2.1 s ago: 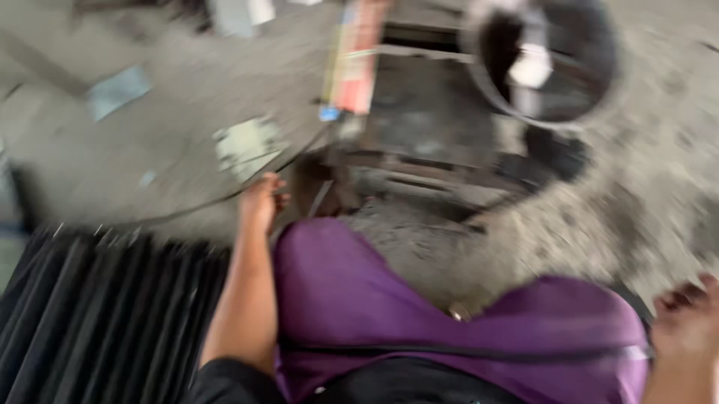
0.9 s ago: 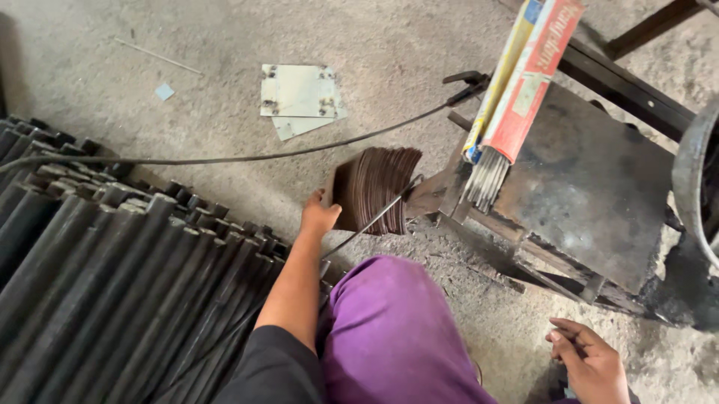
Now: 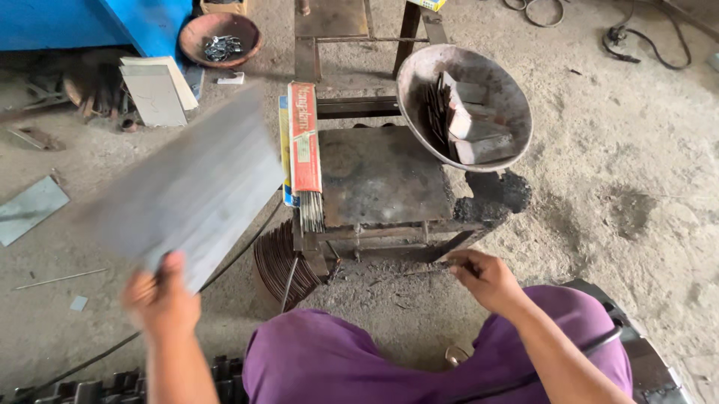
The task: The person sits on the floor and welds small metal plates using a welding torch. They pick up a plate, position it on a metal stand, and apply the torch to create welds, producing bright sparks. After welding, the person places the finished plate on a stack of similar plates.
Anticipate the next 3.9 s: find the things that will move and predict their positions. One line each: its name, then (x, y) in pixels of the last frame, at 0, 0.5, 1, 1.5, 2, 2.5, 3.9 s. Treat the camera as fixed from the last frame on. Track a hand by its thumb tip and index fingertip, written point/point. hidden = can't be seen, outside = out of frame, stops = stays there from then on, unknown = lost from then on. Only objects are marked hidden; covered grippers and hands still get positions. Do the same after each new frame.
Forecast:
curved rusty steel plate: (185, 191) (393, 207) (385, 206) (383, 206) (378, 197) stops
small bent steel bracket: (485, 149) (485, 149) (472, 151) (537, 177) (505, 234) (408, 254) (387, 245)
left hand: (175, 248)/(176, 269) (356, 252)/(374, 233) (362, 254)/(381, 240) (365, 252)/(382, 236) (376, 253)/(382, 231) (390, 268)/(393, 267) (374, 247)/(375, 243)
right hand: (453, 271)/(451, 257) (464, 170)/(465, 169) (445, 163)/(454, 144) (533, 182)/(554, 170) (470, 264)/(480, 223) (449, 296)/(464, 241) unknown

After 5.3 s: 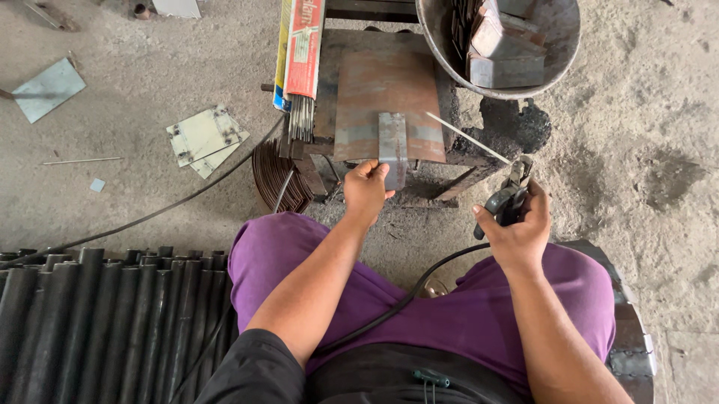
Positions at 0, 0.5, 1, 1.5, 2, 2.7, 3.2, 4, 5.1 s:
black welding torch with electrode: (507, 200) (502, 203) (498, 196) (498, 200) (497, 199) (484, 200) (484, 197) (488, 192) (488, 192)
right hand: (478, 208)/(517, 185) (469, 211)/(511, 180) (466, 210)/(510, 173) (464, 212)/(511, 174) (461, 211)/(507, 174) (456, 213)/(495, 174) (459, 213)/(496, 173) (458, 203)/(478, 184) (458, 202)/(477, 187)

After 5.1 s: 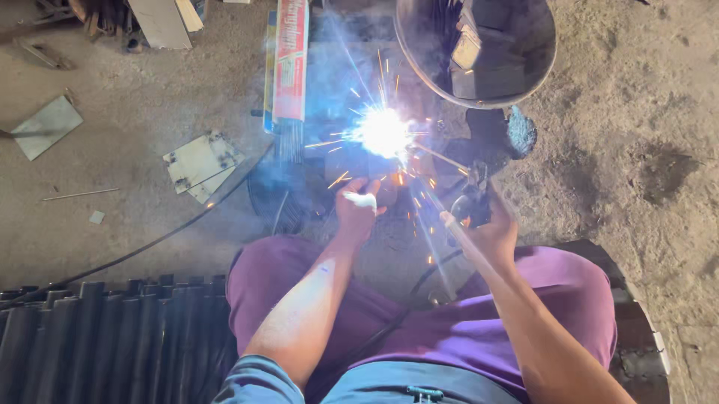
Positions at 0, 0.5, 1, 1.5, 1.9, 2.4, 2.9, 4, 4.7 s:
black welding torch with electrode: (474, 200) (472, 202) (466, 204) (469, 203) (468, 202) (502, 191) (370, 273) (336, 270) (338, 263)
left hand: (377, 184)/(377, 180) (377, 181)/(377, 183) (376, 182)/(380, 185) (377, 182)/(378, 187) (375, 182)/(379, 182) (376, 183)/(379, 189) (388, 199)/(400, 209) (397, 200)/(405, 215) (399, 197)/(400, 215)
right hand: (445, 212)/(463, 196) (441, 215)/(459, 199) (439, 218)/(460, 190) (440, 215)/(453, 202) (440, 216)/(457, 197) (469, 196)/(497, 182) (367, 295)/(377, 247) (336, 295)/(338, 250) (339, 288)/(341, 244)

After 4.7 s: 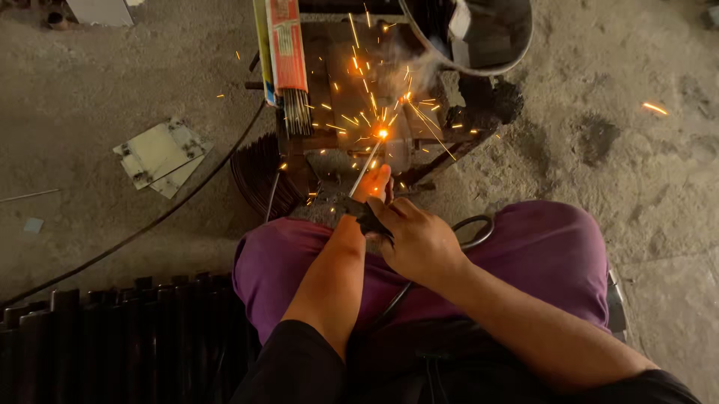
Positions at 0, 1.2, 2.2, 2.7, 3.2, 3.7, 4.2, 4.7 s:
black welding torch with electrode: (368, 218) (371, 214) (371, 209) (361, 205) (370, 173) (360, 168) (456, 114) (367, 163)
left hand: (386, 168)/(387, 186) (385, 168)/(384, 187) (391, 170)/(390, 175) (397, 188)/(393, 178) (411, 218)/(408, 197) (412, 214)/(410, 198) (414, 222)/(396, 174) (409, 212)/(405, 193)
right hand: (372, 241)/(370, 199) (372, 236)/(373, 190) (374, 226)/(370, 202) (361, 220)/(360, 185) (364, 193)/(363, 155) (362, 183)/(362, 146) (435, 121)/(452, 95) (379, 183)/(366, 151)

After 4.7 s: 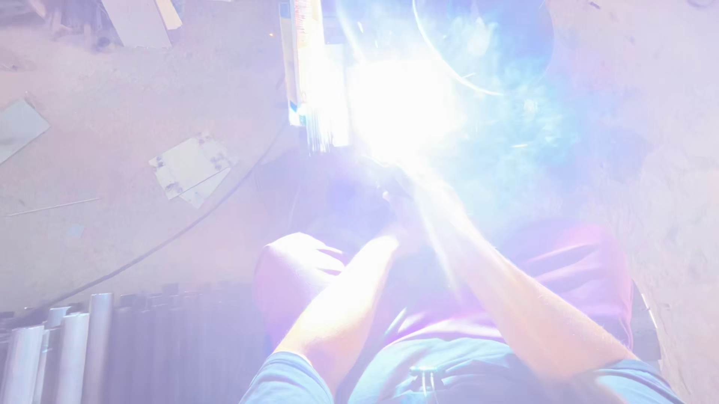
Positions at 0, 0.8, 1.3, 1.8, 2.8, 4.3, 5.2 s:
black welding torch with electrode: (390, 180) (392, 179) (392, 175) (392, 175) (395, 176) (503, 178) (504, 178)
left hand: (431, 228)/(428, 208) (436, 227)/(429, 204) (437, 225)/(434, 203) (432, 223)/(420, 192) (431, 233)/(422, 219) (409, 240)/(405, 190) (409, 238)/(405, 187)
right hand: (402, 199)/(390, 167) (390, 196)/(392, 161) (389, 193)/(391, 157) (405, 195)/(395, 156) (402, 186)/(401, 160) (484, 189)/(494, 175) (484, 193)/(504, 160)

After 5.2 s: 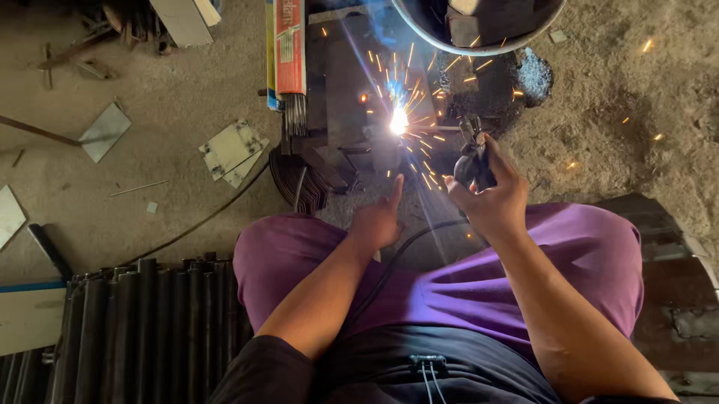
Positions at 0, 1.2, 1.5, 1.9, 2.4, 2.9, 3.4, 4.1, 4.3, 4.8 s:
black welding torch with electrode: (472, 162) (458, 170) (463, 171) (467, 171) (466, 166) (467, 166) (477, 149) (343, 182) stops
left hand: (405, 227)/(395, 174) (391, 225)/(391, 176) (390, 225)/(389, 178) (402, 225)/(393, 175) (400, 227)/(391, 176) (398, 227)/(386, 178) (407, 229)/(393, 188) (409, 230)/(401, 199) (409, 229)/(401, 199) (405, 230)/(388, 191)
right hand: (449, 180)/(473, 140) (439, 186)/(467, 141) (442, 184)/(463, 148) (444, 184)/(464, 146) (443, 182)/(462, 147) (446, 181)/(466, 146) (452, 163)/(483, 122) (351, 197)/(340, 170) stops

